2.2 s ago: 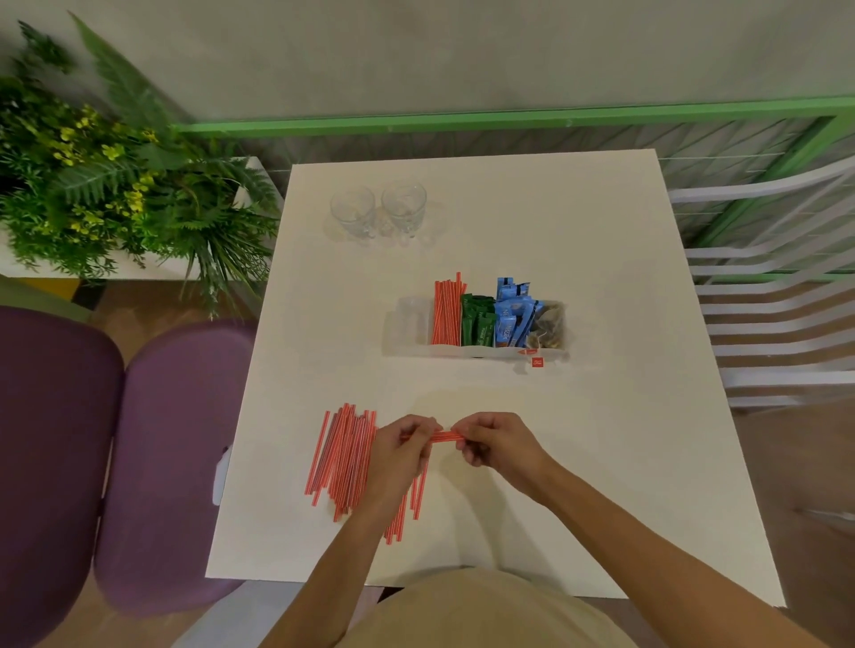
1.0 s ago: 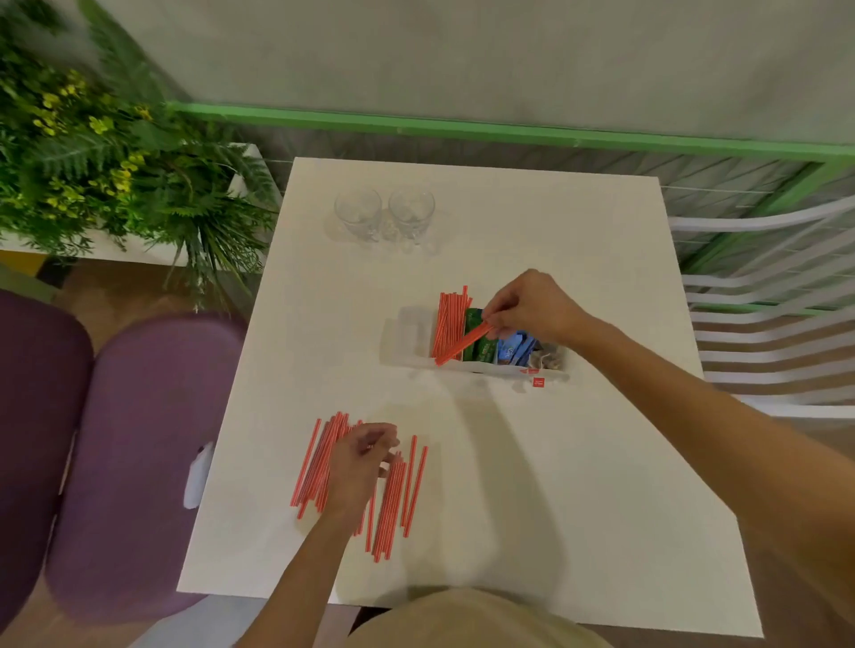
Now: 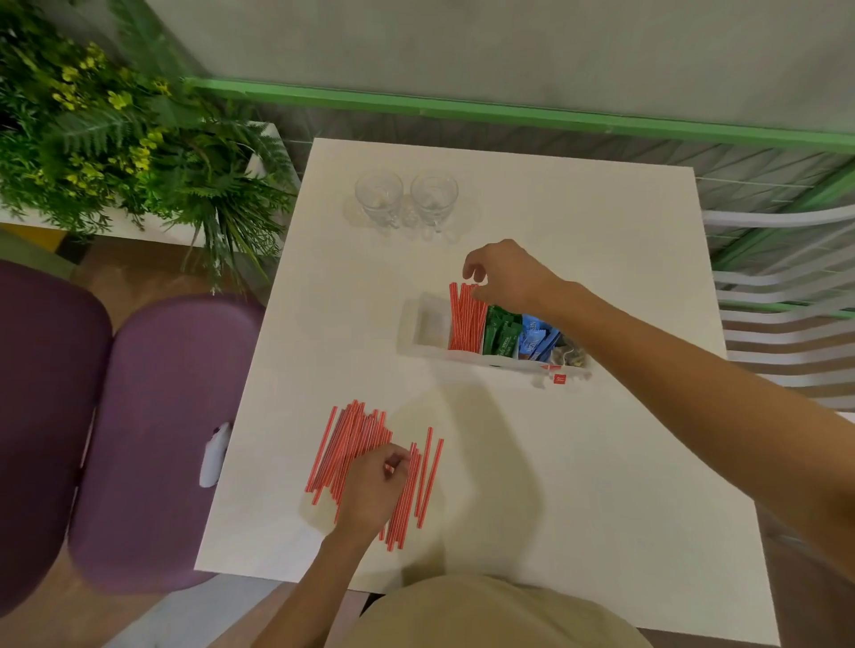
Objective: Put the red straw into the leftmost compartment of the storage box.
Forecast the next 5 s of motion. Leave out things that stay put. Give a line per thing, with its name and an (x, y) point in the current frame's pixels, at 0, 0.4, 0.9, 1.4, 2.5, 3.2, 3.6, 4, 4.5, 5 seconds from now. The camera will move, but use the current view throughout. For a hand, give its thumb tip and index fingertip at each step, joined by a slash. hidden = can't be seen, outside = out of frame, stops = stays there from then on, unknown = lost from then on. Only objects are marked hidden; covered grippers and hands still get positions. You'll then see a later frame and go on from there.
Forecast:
bunch of red straws: (402, 505) (402, 505) (415, 482) (417, 484) (460, 504) (479, 488) (466, 463) (471, 406) (480, 316) (476, 319)
left hand: (407, 463)/(414, 456) (419, 483)/(408, 450) (410, 484)/(407, 450) (413, 482)/(408, 478) (459, 487)/(464, 488) (470, 476)/(474, 484) (433, 458)/(445, 452) (431, 423)/(439, 414) (419, 459)/(413, 445) (432, 481)/(422, 452)
right hand: (480, 288)/(469, 278) (480, 428)/(475, 429) (496, 495)/(490, 500) (478, 506)/(474, 511) (460, 471)/(465, 480) (474, 469)/(465, 481) (477, 450)/(468, 459) (494, 390)/(487, 385) (507, 280)/(497, 284) (493, 303)/(483, 306)

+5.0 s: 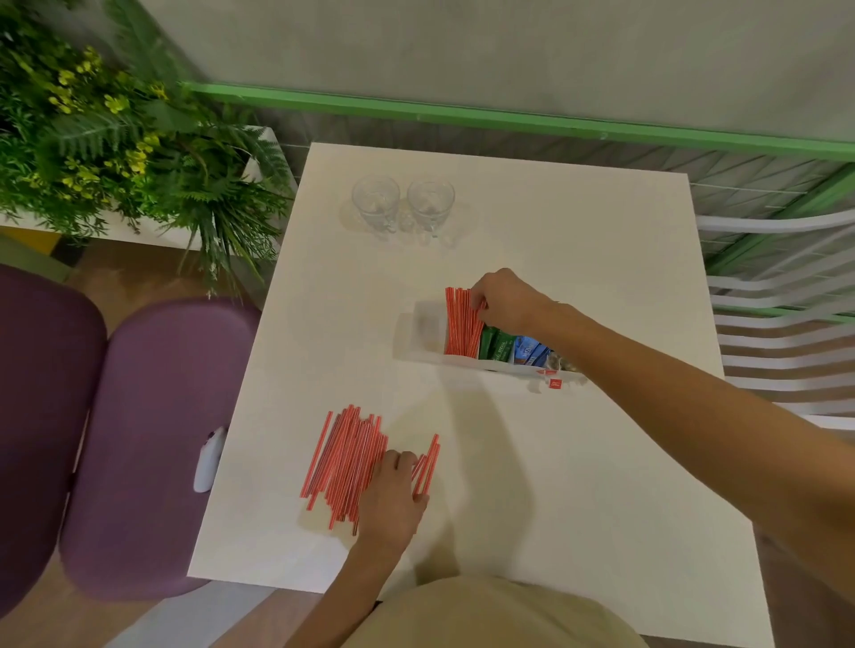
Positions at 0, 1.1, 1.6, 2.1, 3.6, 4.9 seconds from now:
bunch of red straws: (423, 472) (438, 501) (442, 520) (435, 481) (468, 322) hidden
left hand: (428, 487)/(418, 457) (426, 491)/(426, 490) (447, 514)/(443, 514) (413, 468)/(425, 472) (395, 428)/(397, 426) (388, 465)/(372, 433)
right hand: (489, 308)/(479, 311) (471, 497)/(460, 480) (448, 516)/(452, 525) (457, 478)/(457, 493) (491, 290)/(481, 291) (462, 391)/(458, 396)

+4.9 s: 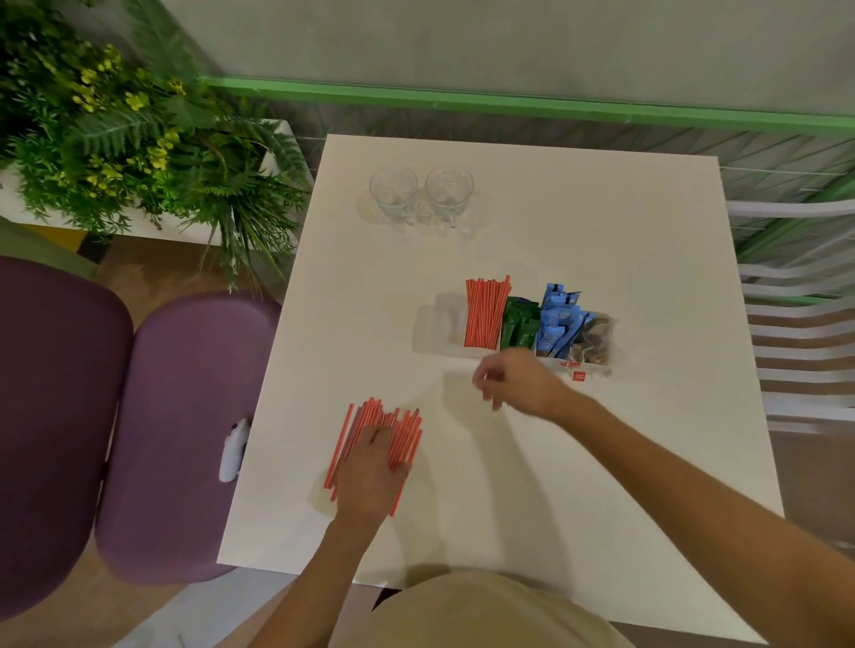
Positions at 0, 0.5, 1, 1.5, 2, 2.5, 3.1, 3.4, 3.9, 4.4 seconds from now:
bunch of red straws: hidden (408, 447) (413, 456) (406, 471) (447, 484) (459, 456) (448, 464) (459, 450) (463, 437) (476, 392)
left hand: (409, 457)/(393, 425) (407, 463)/(398, 427) (410, 462)/(406, 465) (410, 460)/(405, 453) (457, 482)/(457, 472) (460, 457)/(467, 450) (445, 423)/(447, 449) (465, 427)/(468, 435) (468, 439)/(472, 427) (454, 410)/(458, 402)
right hand: (484, 383)/(480, 389) (496, 481)/(489, 487) (492, 477)/(490, 486) (484, 466)/(482, 475) (452, 441)/(457, 440) (480, 445)/(479, 446) (473, 450)/(469, 450) (475, 445)/(468, 444) (487, 431)/(478, 429) (507, 372)/(502, 370)

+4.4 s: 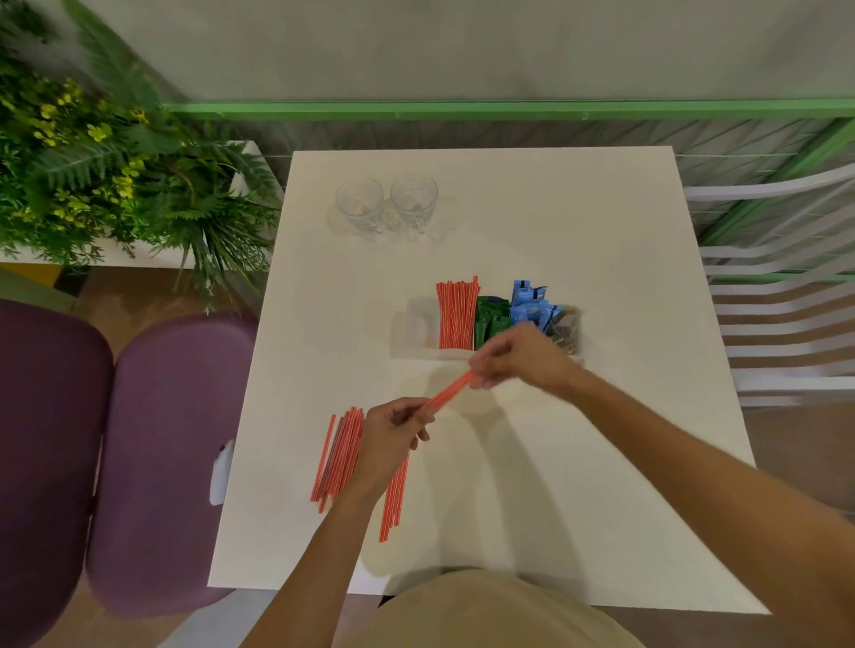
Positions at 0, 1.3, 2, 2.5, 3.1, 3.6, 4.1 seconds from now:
bunch of red straws: (450, 391) (462, 313) hidden hidden hidden hidden hidden
bunch of red straws: (395, 492) (400, 454) (410, 495) (435, 465) (446, 470) (453, 483) (448, 456)
left hand: (431, 412)/(435, 404) (402, 462)/(397, 456) (413, 481)/(416, 471) (428, 446)/(427, 442) (425, 437)/(429, 432) (445, 434)/(446, 463) (429, 424)/(421, 458)
right hand: (479, 369)/(475, 368) (479, 286)/(473, 278) (454, 449)/(452, 456) (433, 478)/(430, 490) (456, 482)/(446, 490) (454, 485)/(438, 498) (470, 448)/(462, 444)

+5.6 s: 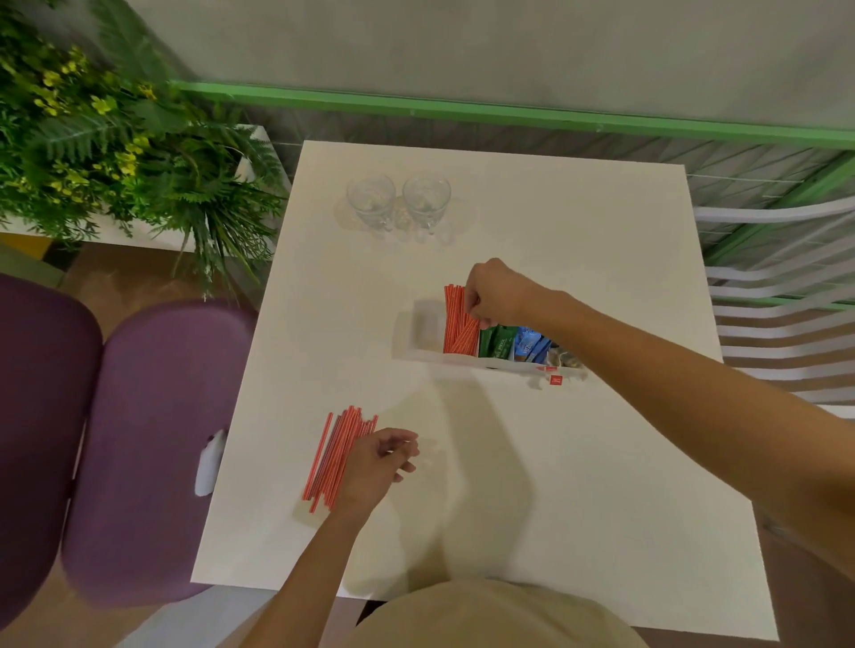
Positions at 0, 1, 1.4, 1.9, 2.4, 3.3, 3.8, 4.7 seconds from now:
bunch of red straws: hidden (344, 437) (352, 446) (349, 447) (343, 455) (437, 480) (452, 465) (429, 437)
left hand: (414, 448)/(417, 439) (356, 446)/(341, 424) (362, 458)/(349, 435) (350, 449)/(350, 448) (351, 434)/(350, 435) (442, 459)/(448, 465) (441, 453)/(451, 472) (426, 427)/(429, 425)
right hand: (480, 310)/(475, 315) (469, 396)/(467, 402) (467, 469)/(462, 475) (461, 478)/(456, 485) (437, 444)/(433, 451) (445, 444)/(443, 450) (449, 430)/(447, 440) (441, 423)/(436, 423)

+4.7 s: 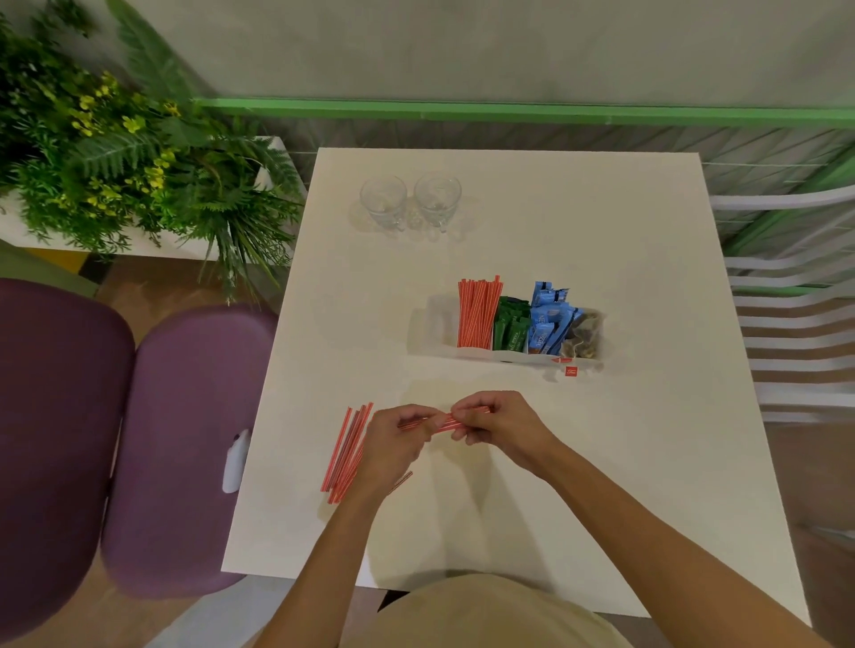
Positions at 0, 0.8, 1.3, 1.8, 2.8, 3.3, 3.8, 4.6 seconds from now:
bunch of red straws: (444, 424) (450, 302) (449, 319) (448, 318) (446, 308) stops
bunch of red straws: hidden (364, 454) (369, 434) (366, 436) (361, 427) (356, 414) (408, 421) (442, 446)
left hand: (442, 417)/(445, 416) (364, 413)/(358, 402) (386, 451)/(350, 409) (376, 448)/(358, 422) (366, 431)/(363, 433) (356, 413)/(360, 421) (413, 419)/(418, 437) (465, 476)/(456, 450)
right hand: (457, 414)/(452, 414) (455, 283)/(452, 283) (450, 297)/(448, 294) (449, 298)/(443, 286) (441, 338)/(426, 340) (431, 410)/(424, 413) (412, 391)/(416, 406) (435, 445)/(433, 446)

